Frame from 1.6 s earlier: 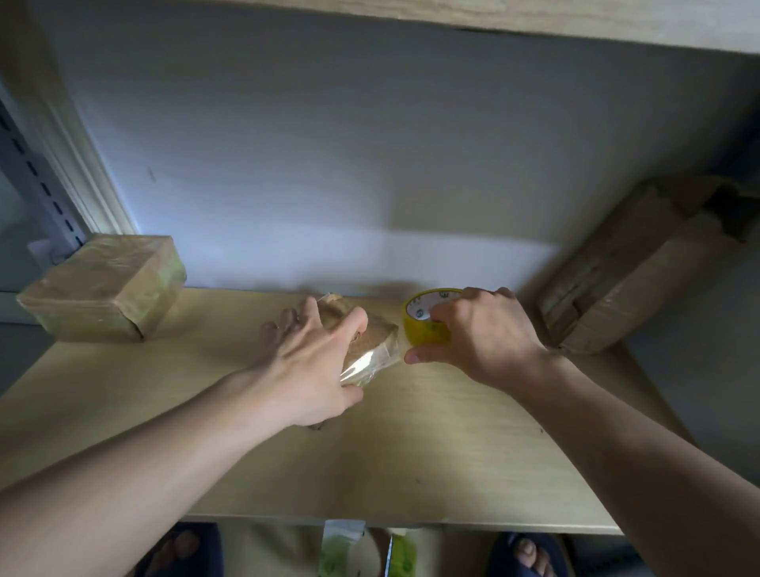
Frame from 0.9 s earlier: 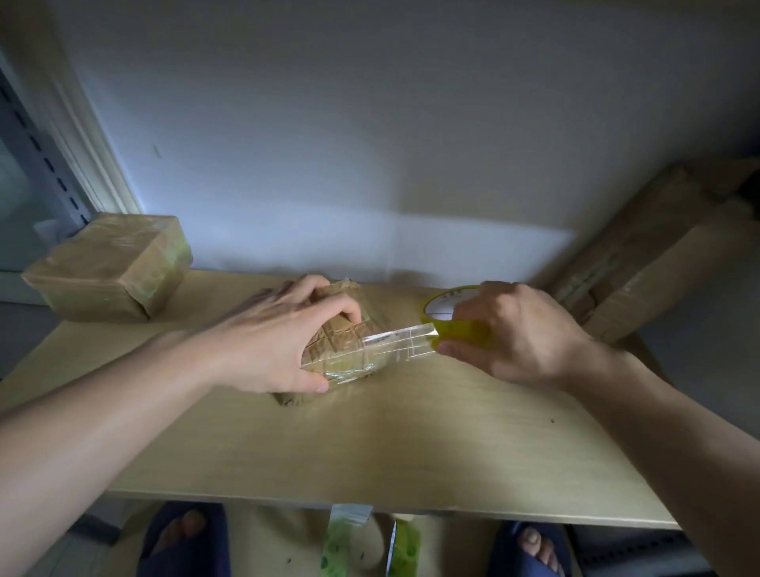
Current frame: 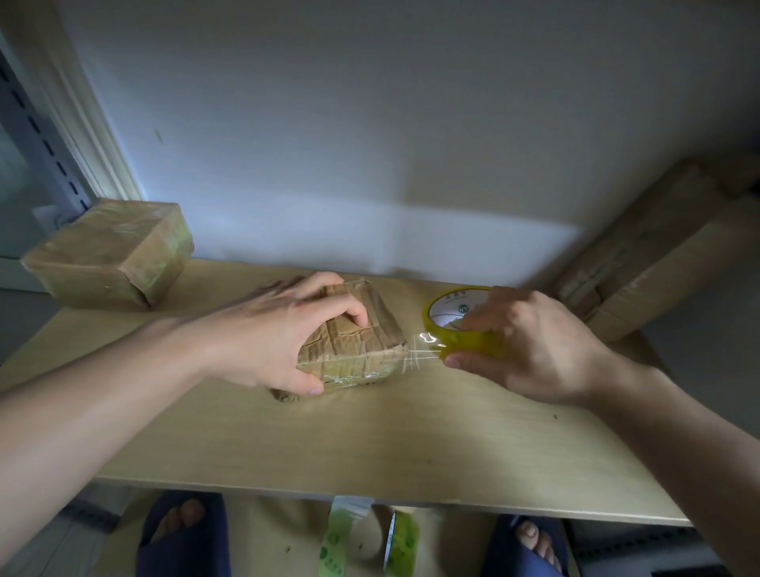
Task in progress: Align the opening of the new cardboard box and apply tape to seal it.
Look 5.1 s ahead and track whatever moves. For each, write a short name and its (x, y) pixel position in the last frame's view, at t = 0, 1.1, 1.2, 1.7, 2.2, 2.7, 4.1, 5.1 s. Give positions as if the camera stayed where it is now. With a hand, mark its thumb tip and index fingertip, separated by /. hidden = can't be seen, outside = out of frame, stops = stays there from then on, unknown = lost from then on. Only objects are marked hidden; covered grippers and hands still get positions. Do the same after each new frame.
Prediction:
small taped cardboard box: (338, 338) (356, 338) (356, 338) (342, 347) (335, 376) stops
yellow tape roll: (463, 324) (435, 326) (437, 329) (437, 339) (437, 339) (431, 313) (441, 277) (449, 300)
black-handled scissors: hidden hidden hidden (518, 353) (530, 345) (536, 379) (493, 374) (493, 362)
left hand: (326, 388)/(369, 325) (399, 331)/(372, 295) (395, 328)/(382, 274) (391, 320)/(368, 295) (436, 317)/(427, 289) (441, 308)/(435, 314) (423, 295)/(432, 282) (354, 303)/(350, 282)
right hand: (449, 357)/(451, 339) (418, 368)/(441, 343) (426, 364)/(438, 334) (524, 337)/(533, 337) (538, 346)/(544, 343) (545, 397)/(532, 397) (466, 379)/(482, 402) (457, 324)/(443, 303)

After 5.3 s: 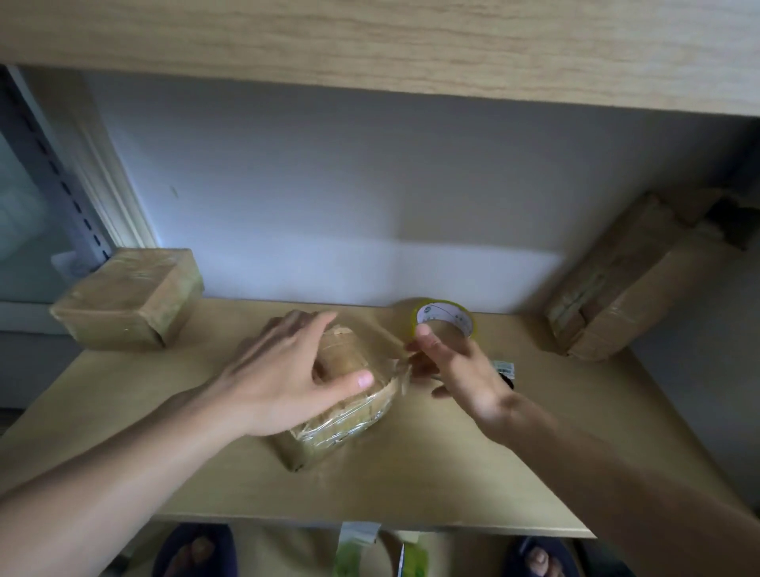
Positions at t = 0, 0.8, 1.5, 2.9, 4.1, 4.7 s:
small taped cardboard box: (332, 396) (328, 384) (331, 379) (342, 381) (365, 370) (385, 382)
left hand: (372, 374)/(337, 305) (336, 429)/(362, 313) (345, 422)/(371, 312) (345, 387)/(339, 301) (361, 411)/(332, 301) (329, 312)/(364, 306)
right hand: (416, 333)/(408, 362) (394, 375)/(395, 380) (383, 365)/(389, 354) (372, 344)/(380, 329) (403, 356)/(398, 320) (417, 320)/(406, 331)

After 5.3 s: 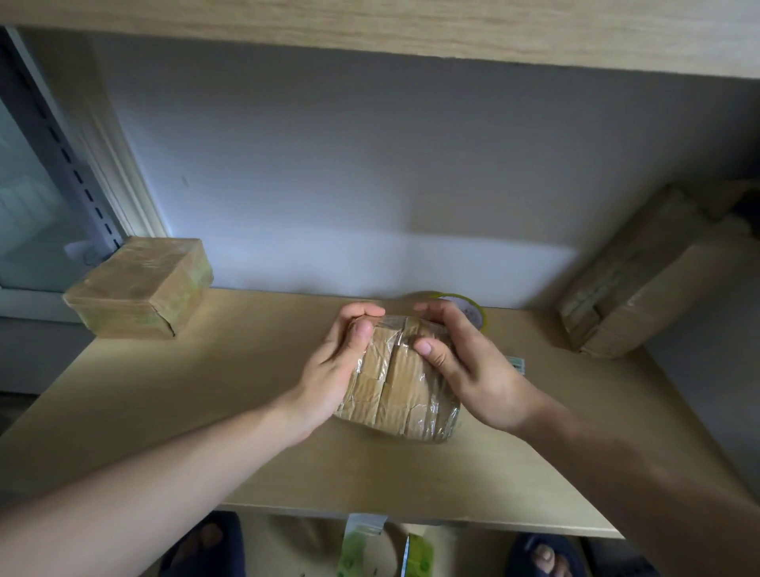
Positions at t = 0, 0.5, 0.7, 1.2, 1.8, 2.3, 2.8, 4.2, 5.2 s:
small taped cardboard box: (397, 379) (404, 371) (397, 337) (408, 364) (407, 350) (408, 342) (401, 338) (402, 323) (391, 347)
left hand: (367, 317)/(382, 321) (415, 333)/(399, 296) (350, 286)/(355, 254) (402, 352)/(409, 300) (395, 373)/(372, 286) (390, 379)/(383, 305) (397, 376)/(366, 283) (353, 270)/(384, 273) (351, 300)/(382, 286)
right hand: (417, 342)/(412, 318) (407, 348)/(407, 309) (427, 331)/(424, 292) (423, 329)/(424, 280) (421, 316)/(416, 292) (454, 303)/(438, 275) (426, 319)/(444, 271) (454, 296)/(428, 296) (424, 319)/(424, 310)

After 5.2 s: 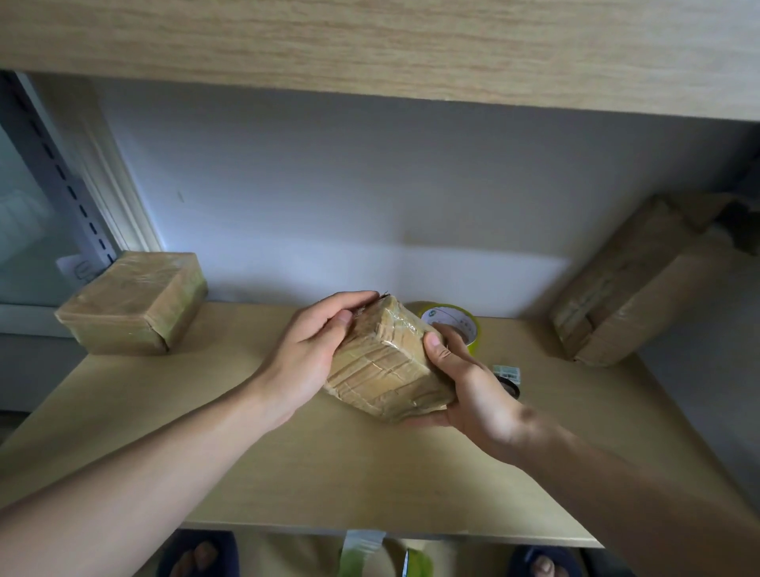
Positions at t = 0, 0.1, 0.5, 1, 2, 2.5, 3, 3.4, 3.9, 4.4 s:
small taped cardboard box: (387, 359) (386, 359) (391, 358) (398, 346) (392, 375) (400, 371) (399, 372) (402, 364) (410, 359) (407, 381)
left hand: (347, 314)/(377, 299) (357, 312)/(382, 298) (382, 311)/(400, 305) (355, 279)/(376, 280) (369, 307)/(375, 306) (407, 319)/(374, 300) (396, 323)/(383, 318) (380, 333)/(370, 326) (386, 323)/(379, 318) (402, 316)/(416, 300)
right hand: (419, 331)/(419, 322) (425, 331)/(425, 313) (376, 332)/(396, 297) (438, 296)/(428, 294) (438, 305)/(412, 320) (419, 322)/(416, 312) (407, 319)/(411, 306) (417, 313)/(447, 285) (461, 300)/(432, 312) (418, 289)/(427, 311)

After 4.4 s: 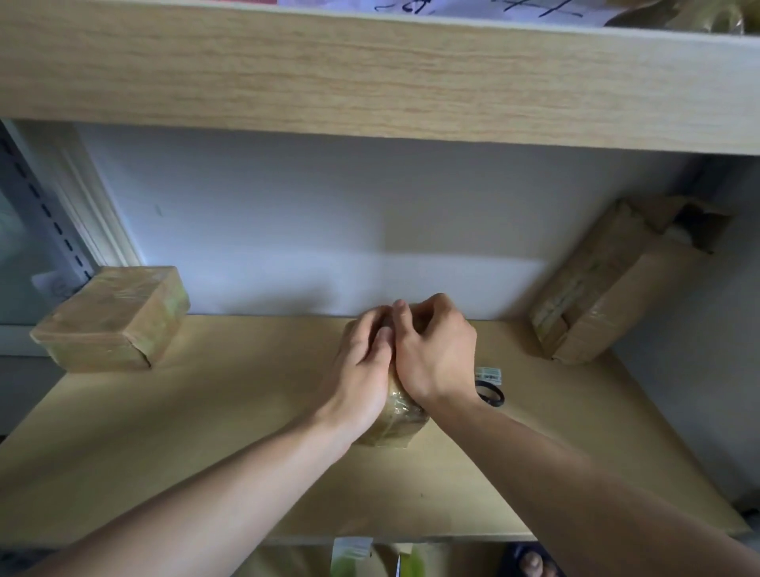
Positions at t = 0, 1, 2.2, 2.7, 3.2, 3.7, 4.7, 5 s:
small taped cardboard box: (389, 387) (376, 374) (372, 406) (357, 405) (361, 418) (355, 408) (344, 406) (341, 402)
left hand: (383, 323)/(396, 306) (337, 306)/(349, 286) (371, 345)/(367, 335) (357, 345)/(353, 300) (368, 338)/(373, 341) (354, 341)/(357, 334) (346, 337)/(353, 340) (340, 333)/(342, 334)
right hand: (398, 296)/(407, 317) (401, 322)/(388, 311) (397, 300)/(392, 337) (358, 359)/(356, 312) (379, 302)/(381, 345) (395, 298)/(373, 336) (376, 296)/(377, 345) (373, 295)/(372, 326)

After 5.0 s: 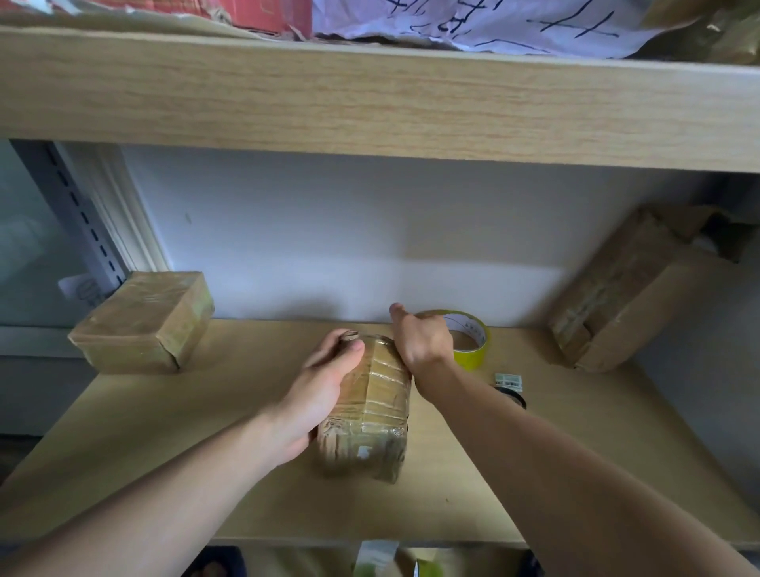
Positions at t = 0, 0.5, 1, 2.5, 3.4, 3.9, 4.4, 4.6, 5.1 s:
small taped cardboard box: (366, 407) (369, 375) (396, 352) (385, 368) (393, 391) (375, 387) (329, 375) (289, 366) (225, 325)
left hand: (366, 339)/(369, 339) (331, 313)/(351, 322) (397, 344)/(372, 313) (365, 315)/(360, 310) (359, 320)/(378, 334) (334, 314)/(346, 347) (303, 330)/(304, 329) (220, 361)/(224, 396) (227, 415)/(232, 416)
right hand: (395, 301)/(394, 332) (386, 339)/(393, 337) (395, 331)/(408, 310) (398, 320)/(396, 315) (421, 320)/(401, 341) (377, 450)/(391, 322) (339, 416)/(358, 323) (299, 404)/(316, 323) (233, 355)/(266, 288)

